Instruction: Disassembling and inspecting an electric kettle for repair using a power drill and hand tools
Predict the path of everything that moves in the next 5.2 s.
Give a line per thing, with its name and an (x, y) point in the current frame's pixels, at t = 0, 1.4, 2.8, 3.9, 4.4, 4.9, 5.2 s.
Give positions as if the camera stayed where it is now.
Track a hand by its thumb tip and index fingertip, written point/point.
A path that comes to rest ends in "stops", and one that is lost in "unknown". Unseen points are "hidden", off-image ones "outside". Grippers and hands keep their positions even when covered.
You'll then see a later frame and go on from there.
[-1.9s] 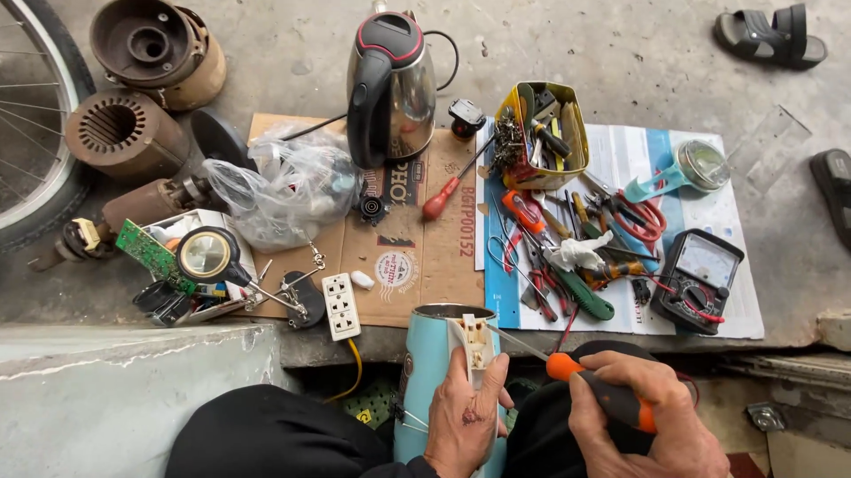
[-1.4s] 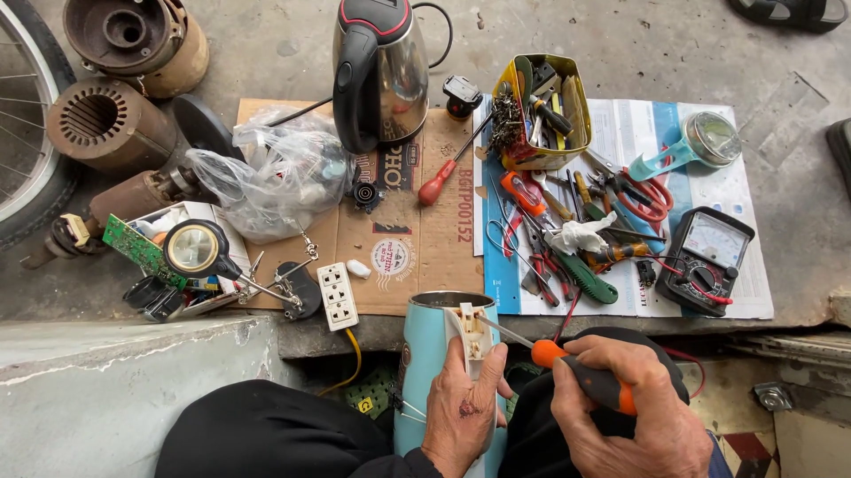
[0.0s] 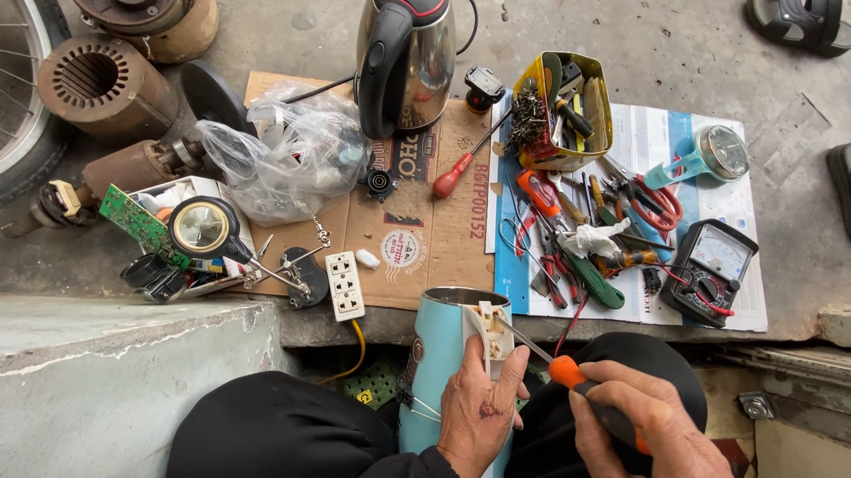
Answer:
light blue electric kettle body: (455, 372) (451, 370) (451, 368) (491, 398) (469, 406) (454, 412) (449, 413)
orange and black screwdriver: (566, 372) (563, 356) (568, 369) outside outside outside outside
left hand: (521, 348)/(511, 355) (520, 349)/(510, 350) (526, 347)/(518, 360) (516, 365)/(498, 396) (468, 399)/(463, 422) (461, 417)/(471, 412) (456, 411)/(465, 418)
right hand: (572, 397)/(589, 391) (571, 382)/(597, 351) (580, 397)/(573, 351) outside/(597, 462) unknown

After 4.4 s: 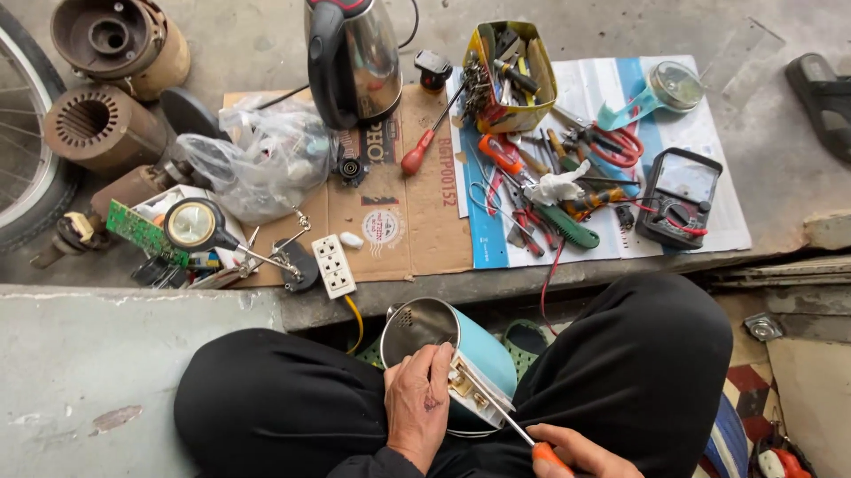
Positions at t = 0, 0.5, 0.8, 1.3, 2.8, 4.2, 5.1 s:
light blue electric kettle body: (449, 358) (432, 363) (428, 364) (427, 363) (430, 363) (430, 366) (436, 360)
orange and black screwdriver: (556, 431) (533, 447) (527, 439) (520, 424) (539, 425) (540, 407) (551, 385)
left hand: (446, 351)/(446, 374) (438, 365)/(449, 362) (433, 361)/(445, 368) (435, 359)/(446, 373) (440, 357)/(447, 364) (435, 371)/(434, 349) (440, 371)/(437, 357)

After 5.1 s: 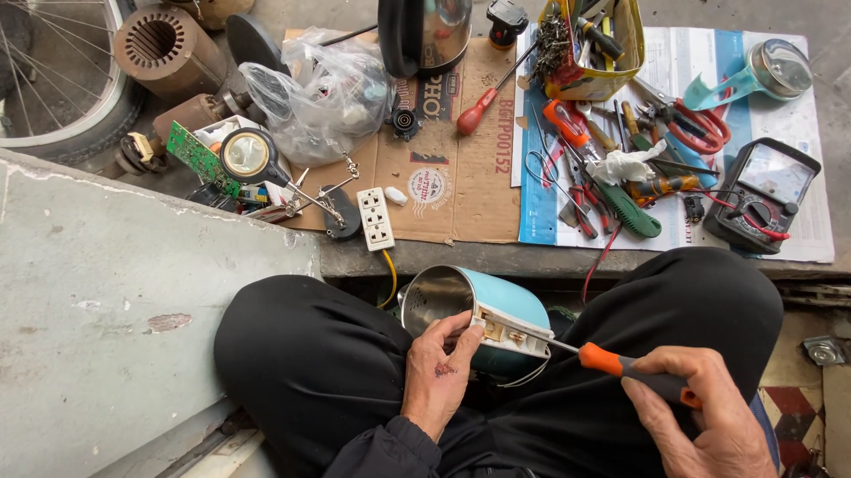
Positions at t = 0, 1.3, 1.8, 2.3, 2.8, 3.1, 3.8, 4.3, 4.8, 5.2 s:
orange and black screwdriver: (598, 358) (584, 352) (613, 345) (617, 343) (615, 343) (616, 345) (615, 350) (614, 347) (611, 354) (610, 356)
left hand: (478, 329)/(474, 316) (492, 331)/(490, 319) (490, 332)/(490, 321) (492, 333)/(492, 322) (492, 334)/(487, 320) (490, 334)/(486, 320) (490, 334)/(490, 321) stops
right hand: (632, 389)/(638, 370) (575, 367)/(583, 360) (577, 342)/(589, 354) (560, 345)/(585, 348) (569, 344)/(577, 354) (559, 337)/(576, 347) (557, 336)/(566, 347) (542, 337)/(563, 346) (545, 343)/(550, 346) (550, 347)/(540, 339)

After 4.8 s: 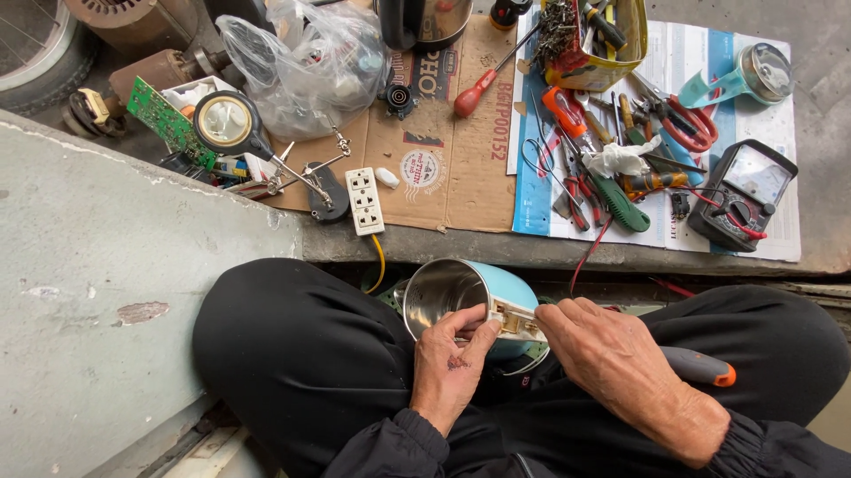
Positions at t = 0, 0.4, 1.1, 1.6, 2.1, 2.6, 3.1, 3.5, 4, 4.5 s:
light blue electric kettle body: (472, 309) (471, 310) (468, 306) (470, 305) (475, 304) (498, 292) stops
orange and black screwdriver: (616, 344) (615, 346) (635, 344) (639, 359) (598, 300) (580, 269) (569, 266) (619, 217) (597, 131) (595, 145)
left hand: (497, 322)/(495, 311) (496, 322)/(494, 312) (494, 321)/(492, 311) (497, 320)/(497, 310) (501, 321)/(493, 309) (484, 174)/(491, 172) (510, 164)/(519, 172) (472, 158)/(472, 167) (454, 154)/(453, 161) (450, 149)/(461, 155)
right hand: (548, 332)/(554, 335) (553, 335)/(543, 328) (547, 340)/(497, 306) (550, 345)/(505, 307) (541, 227)/(520, 204) (539, 189)/(520, 170) (526, 191)/(506, 178) (566, 123)/(547, 121) (557, 139)/(586, 167) (580, 145)/(586, 137)

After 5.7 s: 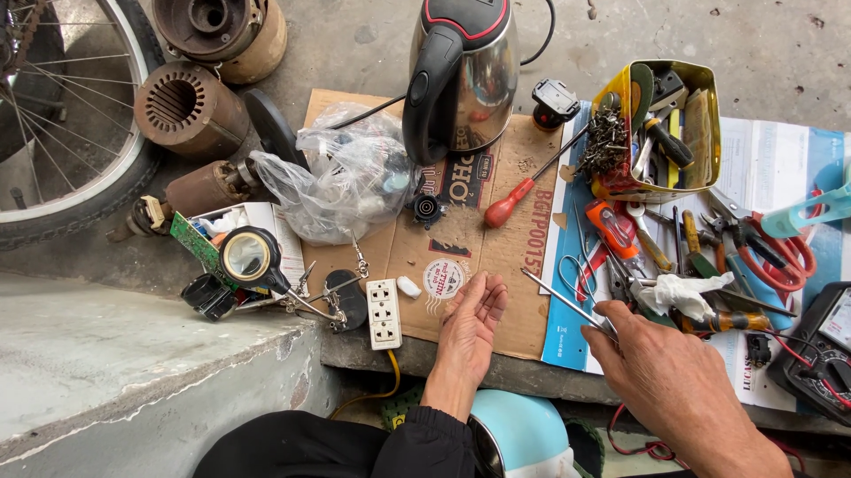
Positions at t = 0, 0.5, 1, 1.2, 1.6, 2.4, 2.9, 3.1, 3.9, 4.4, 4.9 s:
orange and black screwdriver: (605, 328) (602, 329) (606, 328) (608, 326) (614, 330) (716, 224) (642, 166) (655, 172) (758, 258) (781, 255) (783, 257)
yellow tool tin with a clump of screws: (652, 130) (652, 130) (652, 130) (652, 130) (652, 130) (652, 130) (655, 123) (655, 126) (665, 186) (692, 179) (694, 179)
left hand: (482, 276)/(485, 275) (476, 272)/(488, 277) (454, 278)/(449, 269) (420, 268)/(437, 281) (465, 308)/(469, 298) (578, 189)/(587, 210) (530, 196)/(544, 208) (539, 204)/(547, 210) (617, 217)/(617, 199) (662, 209)/(661, 199) (674, 209)/(664, 184)
right hand: (588, 337)/(606, 325) (586, 337)/(606, 329) (588, 335)/(608, 330) (590, 333)/(612, 334) (595, 335)/(619, 334) (684, 229)/(687, 220) (619, 171)/(614, 184) (630, 176)/(621, 183) (730, 219)/(725, 235) (763, 207)/(757, 223) (770, 209)/(760, 228)

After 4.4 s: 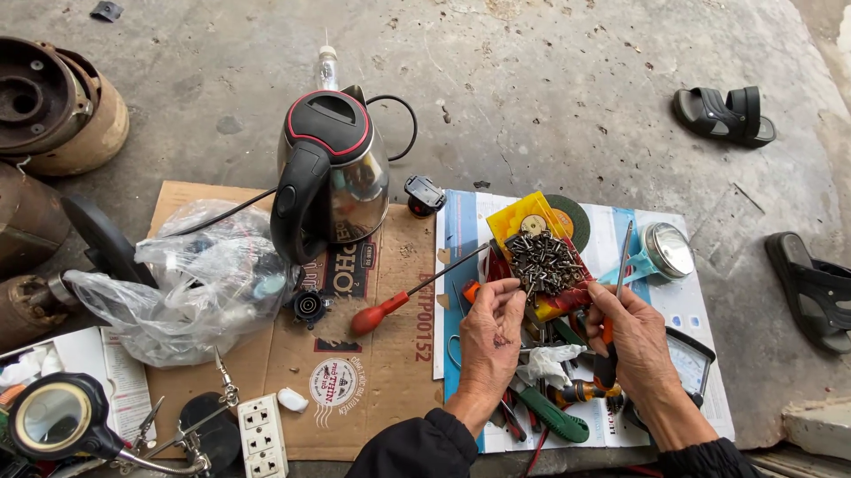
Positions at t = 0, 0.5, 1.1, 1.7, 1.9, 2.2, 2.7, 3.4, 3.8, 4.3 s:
left hand: (520, 297)/(519, 285) (530, 295)/(519, 272) (542, 291)/(536, 274) (541, 292)/(534, 267) (542, 291)/(541, 266) (544, 284)/(545, 274) (546, 279)/(546, 280) (538, 283)/(536, 283) (536, 278)/(532, 280) (554, 288)/(549, 277)

